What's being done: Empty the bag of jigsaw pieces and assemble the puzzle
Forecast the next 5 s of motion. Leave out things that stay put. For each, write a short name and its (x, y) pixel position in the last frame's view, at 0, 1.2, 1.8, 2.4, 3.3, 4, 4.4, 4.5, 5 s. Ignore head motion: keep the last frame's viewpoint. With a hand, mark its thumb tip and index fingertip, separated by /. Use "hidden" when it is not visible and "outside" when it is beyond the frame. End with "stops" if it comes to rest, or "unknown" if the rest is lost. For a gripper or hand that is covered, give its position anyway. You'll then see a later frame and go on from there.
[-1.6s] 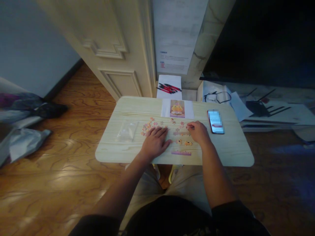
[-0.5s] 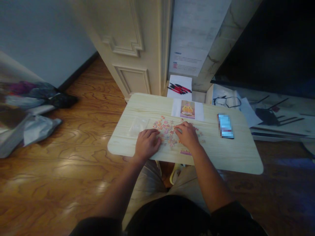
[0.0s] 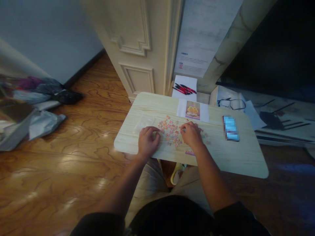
small orange jigsaw piece: hidden (178, 127) (182, 128) (179, 129) (211, 144) (205, 144) stops
left hand: (158, 134)/(159, 132) (163, 138)/(166, 135) (163, 138)/(166, 135) (162, 138)/(166, 135) (186, 144)/(187, 141) (194, 159)/(198, 149) stops
right hand: (182, 130)/(182, 130) (178, 127)/(179, 128) (183, 129)/(183, 129) (181, 131)/(179, 131) (216, 148)/(211, 144) (204, 144)/(207, 146) (206, 144)/(208, 146) (207, 144)/(208, 147) (206, 146)/(204, 143)

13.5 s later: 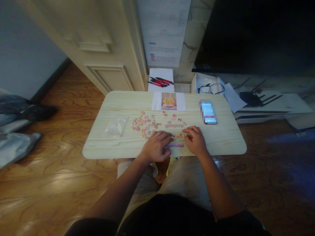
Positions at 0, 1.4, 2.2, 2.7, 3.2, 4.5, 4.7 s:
small orange jigsaw piece: (182, 133) (179, 134) (178, 132) (188, 130) (183, 135) stops
left hand: (169, 150)/(174, 142) (170, 150)/(177, 141) (170, 149)/(175, 139) (169, 146)/(172, 137) (180, 152)/(183, 139) stops
right hand: (188, 136)/(182, 131) (180, 135)/(180, 135) (179, 135)/(177, 134) (189, 131)/(185, 129) (185, 136)/(183, 135) stops

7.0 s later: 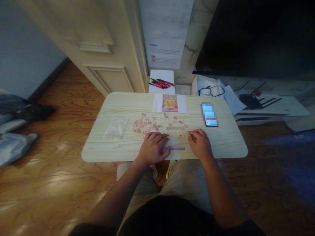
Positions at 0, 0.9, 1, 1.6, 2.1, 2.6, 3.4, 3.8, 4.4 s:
small orange jigsaw piece: (188, 133) (189, 131) (189, 131) (187, 126) (180, 130) (172, 132) (171, 133) (171, 133) hidden
left hand: (169, 149)/(170, 140) (168, 148)/(170, 140) (168, 148)/(170, 140) (168, 147)/(168, 140) (168, 144)/(166, 138) (166, 144)/(165, 138) (169, 148)/(171, 139) (169, 148)/(170, 139) (165, 151)/(166, 149)
right hand: (191, 135)/(187, 133) (192, 134)/(188, 132) (192, 134)/(189, 130) (189, 128)/(187, 125) (179, 132)/(179, 130) (174, 134)/(172, 133) (173, 135)/(171, 133) (173, 136)/(171, 134) (173, 138)/(171, 137)

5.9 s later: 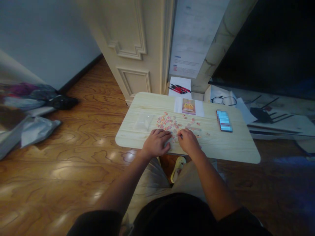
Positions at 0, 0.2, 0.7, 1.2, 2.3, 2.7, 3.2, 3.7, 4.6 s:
small pinkish jigsaw piece: hidden hidden hidden hidden (176, 132) (174, 134) (185, 133) (200, 131) (197, 129)
left hand: (170, 144)/(173, 136) (170, 144)/(173, 135) (170, 146)/(174, 136) (170, 148)/(174, 138) (169, 147)/(173, 141) (168, 145)/(170, 141) (170, 143)/(172, 139) (196, 140)/(197, 134) (195, 140)/(197, 131)
right hand: (181, 136)/(178, 135) (180, 136)/(178, 135) (180, 136)/(176, 134) (177, 135)/(175, 135) (179, 133)/(176, 132) (174, 137)/(173, 135) (188, 136)/(186, 135) (201, 133)/(201, 133) (199, 130)/(197, 129)

